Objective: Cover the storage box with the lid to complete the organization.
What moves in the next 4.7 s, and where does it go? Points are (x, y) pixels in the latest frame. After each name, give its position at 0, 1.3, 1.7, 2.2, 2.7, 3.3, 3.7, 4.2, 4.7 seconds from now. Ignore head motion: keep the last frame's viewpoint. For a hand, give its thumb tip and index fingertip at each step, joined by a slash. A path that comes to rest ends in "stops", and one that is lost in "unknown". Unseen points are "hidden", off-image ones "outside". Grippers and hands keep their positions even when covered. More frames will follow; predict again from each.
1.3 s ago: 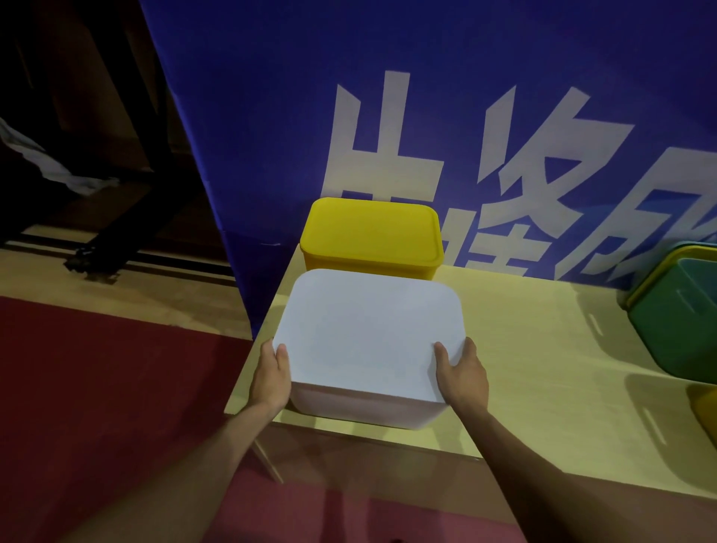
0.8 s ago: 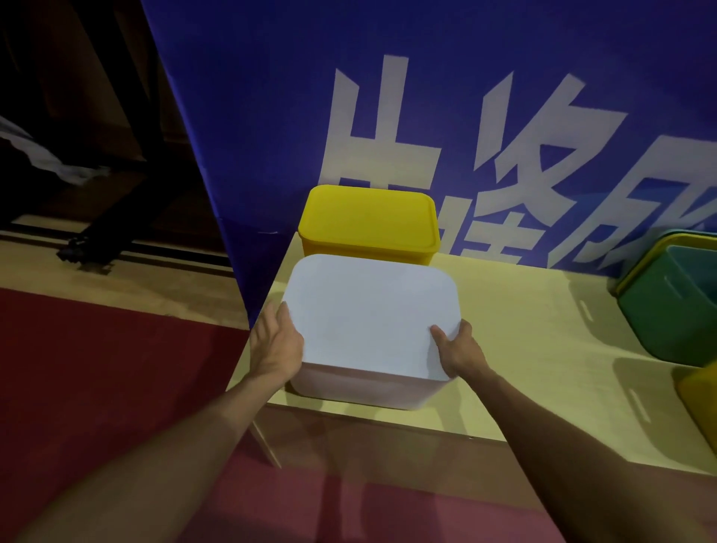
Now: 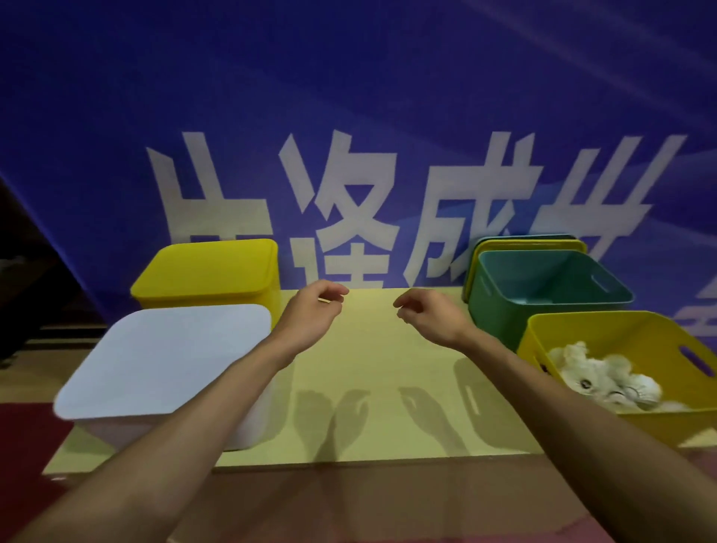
teal plastic lid: (523, 237) (523, 237) (522, 245) (497, 259) (516, 250) (532, 215) (509, 241) (515, 251) (520, 285)
yellow plastic lid: (527, 246) (501, 258) (504, 264) (494, 268) (501, 258) (520, 245) stops
left hand: (339, 302)/(349, 290) (529, 209)/(541, 207) (561, 217)/(570, 215) (531, 230)/(540, 228) (521, 224)/(530, 222) (529, 200)/(515, 208) (481, 220)/(479, 230) (501, 246)/(495, 247) (512, 273)/(502, 279)
right hand: (400, 308)/(394, 305) (572, 226)/(564, 220) (579, 227)/(569, 221) (546, 234)/(541, 235) (558, 220)/(554, 216) (593, 194)/(597, 177) (587, 215)/(582, 202) (617, 246)/(621, 241) (608, 277)/(618, 274)

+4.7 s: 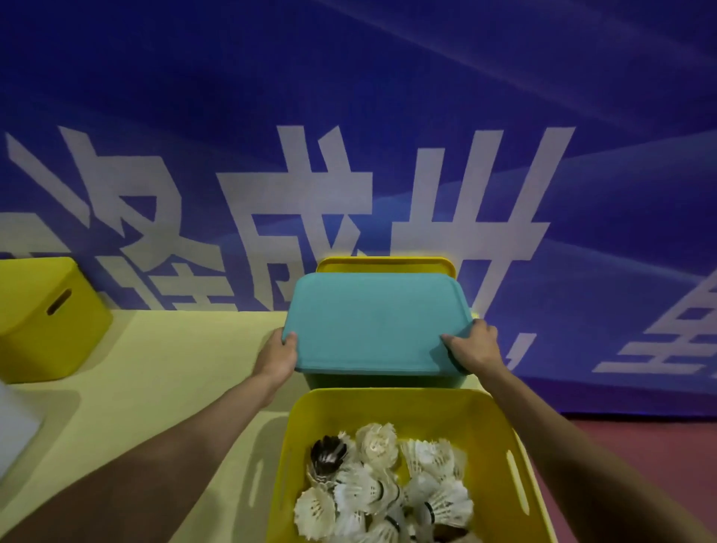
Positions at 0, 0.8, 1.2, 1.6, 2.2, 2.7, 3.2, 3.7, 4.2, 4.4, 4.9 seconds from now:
yellow plastic lid: (385, 266) (385, 266) (385, 266) (385, 266) (384, 268) (397, 265) (396, 250) (321, 349) (370, 464) (394, 472) (401, 467)
left hand: (292, 328)/(295, 330) (307, 335)/(304, 337) (307, 334)/(304, 341) (305, 334)/(292, 331) (309, 347)/(313, 321) (315, 332)/(310, 311) (305, 248)/(299, 270) (213, 411)/(212, 394) (223, 524)/(238, 490) (258, 522)/(262, 506) (283, 513)/(278, 499)
right hand: (442, 333)/(469, 326) (443, 340)/(465, 330) (440, 341)/(461, 330) (441, 327)/(459, 293) (394, 271)/(394, 254) (403, 248)/(408, 249) (418, 237)/(410, 233) (387, 386)/(386, 373) (495, 506)/(522, 516) (499, 504)/(541, 479) (502, 500)/(528, 478)

